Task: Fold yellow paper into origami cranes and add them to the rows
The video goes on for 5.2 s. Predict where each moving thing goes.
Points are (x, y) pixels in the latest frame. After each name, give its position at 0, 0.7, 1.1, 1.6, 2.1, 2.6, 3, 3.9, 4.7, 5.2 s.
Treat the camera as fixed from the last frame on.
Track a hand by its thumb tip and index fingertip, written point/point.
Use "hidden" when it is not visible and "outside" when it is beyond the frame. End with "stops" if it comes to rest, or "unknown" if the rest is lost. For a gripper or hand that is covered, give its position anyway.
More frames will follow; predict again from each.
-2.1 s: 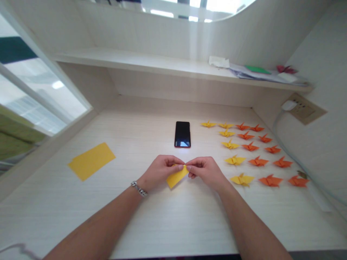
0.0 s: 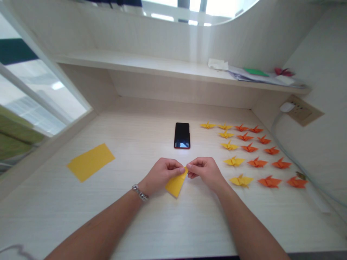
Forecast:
folded yellow paper: (177, 183) (177, 184) (176, 184) (175, 185) (176, 184) (178, 181) (179, 174) (178, 172) (176, 168) (177, 168)
left hand: (186, 170)/(185, 174) (186, 171)/(185, 174) (186, 173)/(184, 174) (186, 174)/(184, 175) (186, 170)/(185, 175) (185, 170)/(187, 173) (183, 165)/(184, 163) (182, 164)/(182, 167) (182, 161)/(183, 164) (181, 161)/(180, 163)

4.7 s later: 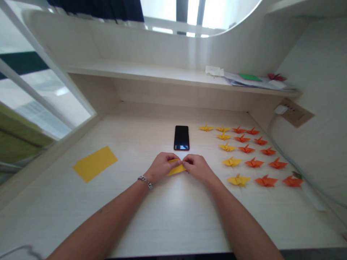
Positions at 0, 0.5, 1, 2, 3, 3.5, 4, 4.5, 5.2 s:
folded yellow paper: (176, 168) (177, 168) (176, 171) (182, 165) (177, 167) (177, 167) (178, 174) (177, 172) (177, 171)
left hand: (181, 161)/(182, 165) (180, 161)/(180, 164) (182, 163)/(182, 165) (180, 166)/(181, 166) (176, 161)/(177, 159) (175, 162)/(177, 159) (180, 167)/(180, 166) (180, 163)/(181, 160) (180, 163)/(180, 159)
right hand: (184, 163)/(182, 165) (193, 167)/(190, 170) (186, 165)/(184, 167) (188, 158)/(187, 157) (186, 162)/(184, 158) (191, 163)/(186, 159) (181, 167)/(181, 167) stops

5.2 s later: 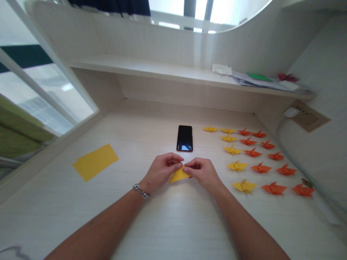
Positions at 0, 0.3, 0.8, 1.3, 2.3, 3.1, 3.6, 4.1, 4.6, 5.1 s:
folded yellow paper: (179, 174) (179, 174) (178, 171) (181, 166) (179, 172) (176, 174) (177, 175) (177, 176) (179, 169) (181, 169)
left hand: (183, 165)/(184, 161) (183, 165)/(184, 162) (182, 163)/(182, 158) (182, 162)/(182, 158) (185, 165)/(186, 165) (184, 164)/(185, 167) (184, 166)/(185, 168) (185, 167)/(186, 168) (183, 163)/(183, 164) (182, 159)/(185, 163)
right hand: (184, 169)/(184, 168) (184, 170)/(184, 167) (185, 167)/(184, 165) (189, 164)/(190, 159) (187, 165)/(189, 161) (193, 157)/(190, 157) (186, 164)/(185, 167) stops

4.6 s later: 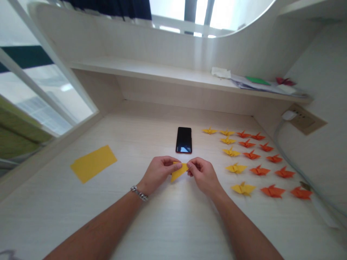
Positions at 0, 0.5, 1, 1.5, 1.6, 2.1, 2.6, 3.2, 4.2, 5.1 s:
folded yellow paper: (178, 171) (180, 171) (182, 176) (175, 165) (170, 161) (180, 179) (187, 179) (184, 165) (187, 165) (188, 172)
left hand: (182, 165)/(182, 166) (181, 161)/(184, 165) (184, 168)/(185, 172) (173, 158)/(173, 160) (171, 155)/(170, 156) (181, 171)/(181, 175) (179, 172)/(184, 172) (185, 172)/(182, 164) (186, 175)/(185, 170) (185, 170)/(186, 163)
right hand: (189, 164)/(187, 167) (188, 165)/(185, 168) (187, 170)/(185, 173) (194, 171)/(191, 173) (196, 167)/(193, 169) (188, 171)/(185, 173) (194, 172)/(192, 175) (186, 165)/(185, 165) (189, 170)/(184, 165) (187, 168)/(187, 160)

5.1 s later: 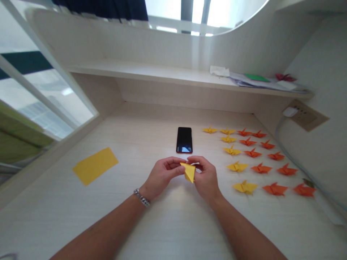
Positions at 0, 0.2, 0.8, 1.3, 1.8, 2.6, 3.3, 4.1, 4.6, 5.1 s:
folded yellow paper: (189, 172) (188, 174) (186, 174) (183, 166) (182, 163) (184, 162) (187, 164) (188, 162) (184, 159) (181, 166)
left hand: (185, 170)/(187, 163) (185, 170)/(187, 164) (182, 167)/(185, 166) (179, 163)/(180, 159) (178, 163)/(176, 159) (183, 166)/(183, 160) (186, 170)/(186, 163) (185, 167)/(186, 166) stops
right hand: (188, 168)/(187, 160) (189, 169)/(188, 162) (187, 169)/(188, 161) (186, 167)/(186, 160) (187, 166)/(187, 157) (191, 160)/(190, 158) (189, 163)/(190, 159) (185, 165)/(185, 163) (186, 165)/(186, 164) (186, 169)/(185, 165)

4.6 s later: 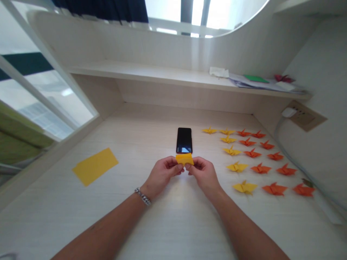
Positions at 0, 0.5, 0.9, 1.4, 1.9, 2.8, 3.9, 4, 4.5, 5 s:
folded yellow paper: (184, 160) (181, 167) (182, 172) (182, 169) (183, 172) (183, 172) (186, 168) stops
left hand: (184, 166)/(184, 166) (184, 169)/(184, 166) (180, 164)/(182, 160) (182, 165)/(180, 158) (183, 167)/(182, 160) (183, 166)/(183, 160) (186, 170)/(184, 168) (187, 170)/(185, 168) (185, 167)/(186, 165) (184, 166)/(186, 165)

